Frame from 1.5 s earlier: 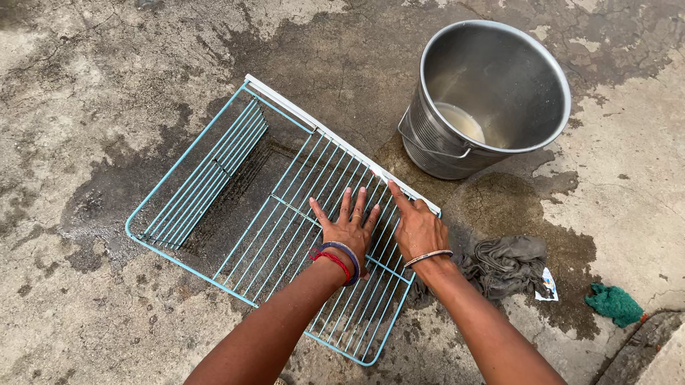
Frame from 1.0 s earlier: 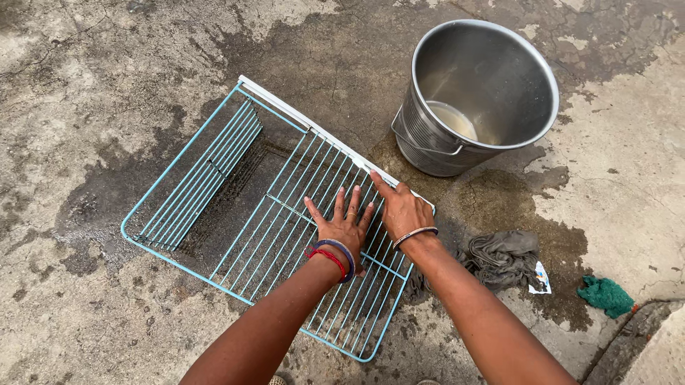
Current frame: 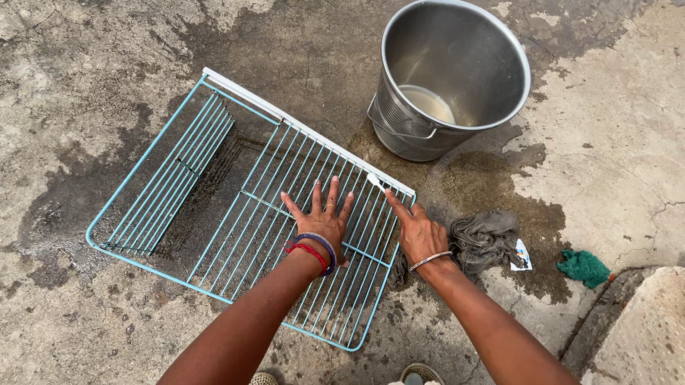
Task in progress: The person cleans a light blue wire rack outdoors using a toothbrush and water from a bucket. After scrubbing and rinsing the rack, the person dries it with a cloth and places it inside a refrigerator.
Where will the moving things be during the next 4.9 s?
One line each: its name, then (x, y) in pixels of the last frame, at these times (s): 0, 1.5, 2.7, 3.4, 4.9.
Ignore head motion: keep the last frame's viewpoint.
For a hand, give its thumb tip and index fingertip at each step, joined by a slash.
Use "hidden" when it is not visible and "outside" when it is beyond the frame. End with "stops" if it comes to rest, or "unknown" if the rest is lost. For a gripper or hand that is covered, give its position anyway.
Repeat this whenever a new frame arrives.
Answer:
white toothbrush: (380, 185) (385, 186) (387, 183) (390, 195) (407, 201)
left hand: (347, 270)/(350, 195) (348, 271)/(350, 196) (348, 270)/(349, 196) (348, 270)/(350, 196) (330, 259)/(373, 219)
right hand: (414, 222)/(390, 191) (411, 209)/(394, 188) (420, 201)/(391, 183) (416, 212)/(399, 193) (436, 225)/(418, 202)

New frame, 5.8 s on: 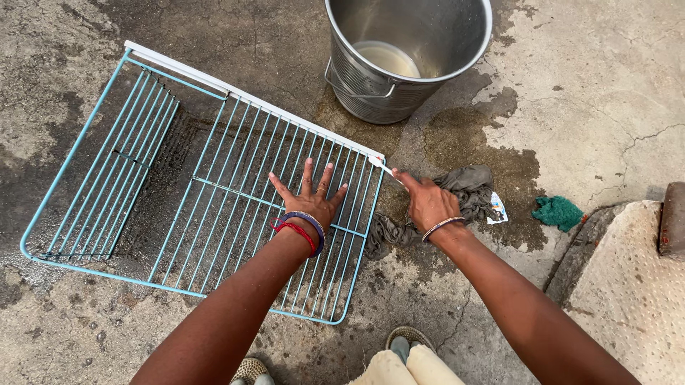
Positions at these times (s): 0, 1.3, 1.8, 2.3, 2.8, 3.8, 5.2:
white toothbrush: (390, 172) (395, 170) (394, 172) (394, 176) (391, 175) (412, 151) (419, 141)
left hand: (304, 230)/(344, 188) (309, 248)/(357, 198) (322, 240)/(360, 197) (321, 238)/(356, 197) (321, 240)/(357, 198) (322, 238)/(359, 196) (329, 238)/(359, 196)
right hand: (417, 188)/(397, 170) (427, 197)/(404, 173) (426, 195)/(405, 173) (413, 195)/(400, 176) (411, 192)/(396, 173) (407, 159)/(399, 157) (420, 131)/(410, 141)

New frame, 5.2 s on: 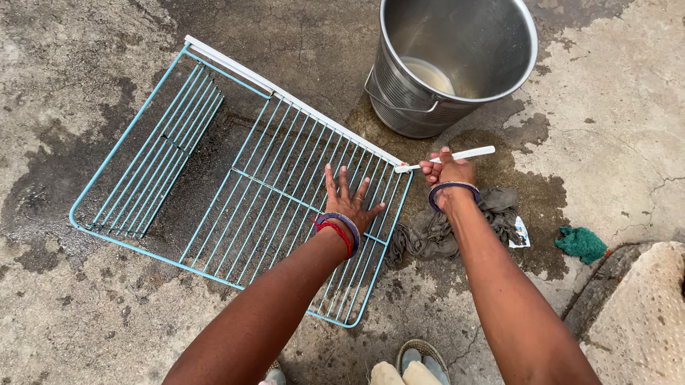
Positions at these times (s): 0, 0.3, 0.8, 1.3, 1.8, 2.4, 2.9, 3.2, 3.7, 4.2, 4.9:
light blue wire rack with bottle section: (245, 183) (245, 183) (243, 182) (244, 182) (242, 181) (244, 182) (244, 181) (244, 181) (248, 182) (248, 186) (266, 190)
white toothbrush: (445, 158) (443, 150) (448, 152) (464, 176) (453, 152) (462, 163) (441, 151) (430, 149) (451, 148) (483, 164) (483, 164)
steel bucket: (451, 61) (451, 61) (451, 61) (451, 61) (451, 61) (451, 61) (451, 61) (451, 61) (451, 61) (453, 45) (377, 9)
left hand: (349, 243)/(382, 205) (345, 245)/(383, 206) (345, 245)/(381, 206) (343, 245)/(381, 206) (345, 243)/(382, 205) (343, 246)/(383, 206) (345, 246)/(383, 206) (346, 242)/(382, 206) (346, 245)/(383, 206) (364, 164)/(375, 145) (286, 109)/(293, 106)
right hand: (447, 149)/(436, 157) (438, 142)/(429, 150) (437, 141)/(429, 150) (460, 165)/(449, 171) (446, 143)/(439, 154) (456, 152)/(448, 158) (433, 137)/(424, 147) (425, 134)/(418, 146) (445, 139)/(441, 153) (519, 73)/(515, 78) (448, 8)/outside

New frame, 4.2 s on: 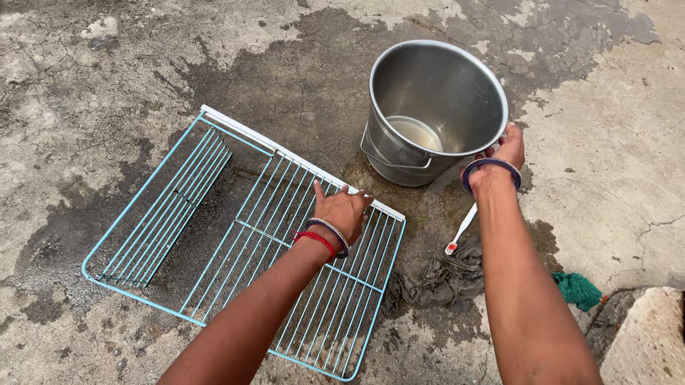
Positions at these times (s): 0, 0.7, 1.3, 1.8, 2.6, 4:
light blue wire rack with bottle section: (248, 237) (265, 240) (254, 240) (252, 240) (265, 242) outside
steel bucket: (433, 112) (366, 94) (401, 106) (454, 101) (445, 119) (445, 119)
left hand: (359, 215)/(368, 197) (286, 165)/(293, 162) (335, 186)/(358, 182) (330, 193)/(337, 189) (136, 218)/(148, 205) outside
right hand: (496, 132)/(494, 135) (424, 87)/(402, 49) (469, 77)/(443, 51) (516, 118)/(534, 86) (318, 195)/(306, 174) outside

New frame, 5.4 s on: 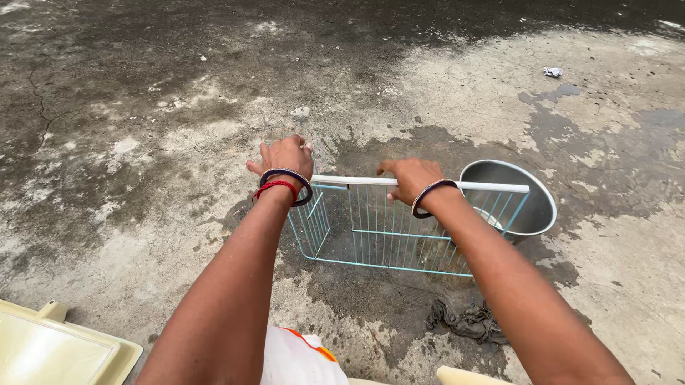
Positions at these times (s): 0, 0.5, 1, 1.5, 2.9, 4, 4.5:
light blue wire rack with bottle section: (385, 222) (385, 214) (388, 210) (397, 208) (355, 223) stops
left hand: (308, 147)/(302, 144) (308, 155)/(293, 144) (291, 147)/(269, 146) (287, 149)/(269, 161) (306, 191)/(292, 191) (311, 208)/(310, 189) (317, 207)/(316, 192)
right hand: (392, 195)/(382, 174) (391, 189)/(394, 173) (399, 185)/(401, 169) (400, 179)/(399, 173) (375, 203)/(372, 200) (416, 200)/(414, 188) (420, 204)/(418, 195)

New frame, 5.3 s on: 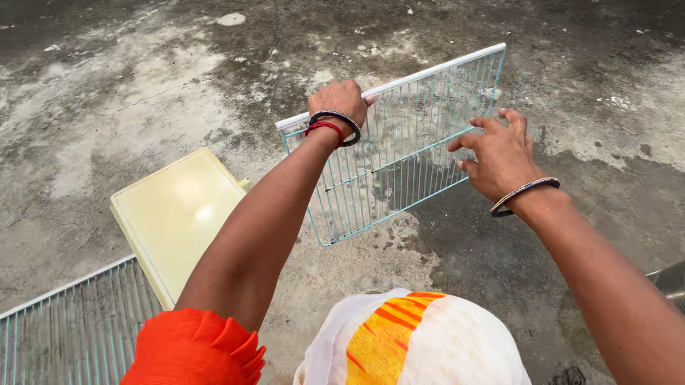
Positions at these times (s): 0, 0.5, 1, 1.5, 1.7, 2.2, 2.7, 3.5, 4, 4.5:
light blue wire rack with bottle section: (394, 148) (280, 158) (267, 186) (279, 191) (279, 191) hidden hidden hidden hidden hidden
left hand: (374, 97)/(353, 101) (221, 147)/(231, 163) (207, 185)/(204, 184) (307, 177)/(312, 166) (439, 208)/(449, 195) outside/(681, 381) outside (681, 180)/(677, 201) outside (663, 175)/(667, 184)
right hand: (466, 168)/(456, 152) (328, 195)/(313, 180) (339, 209)/(323, 196) (436, 204)/(418, 188) (549, 249)/(525, 228) outside outside outside outside/(664, 197) outside

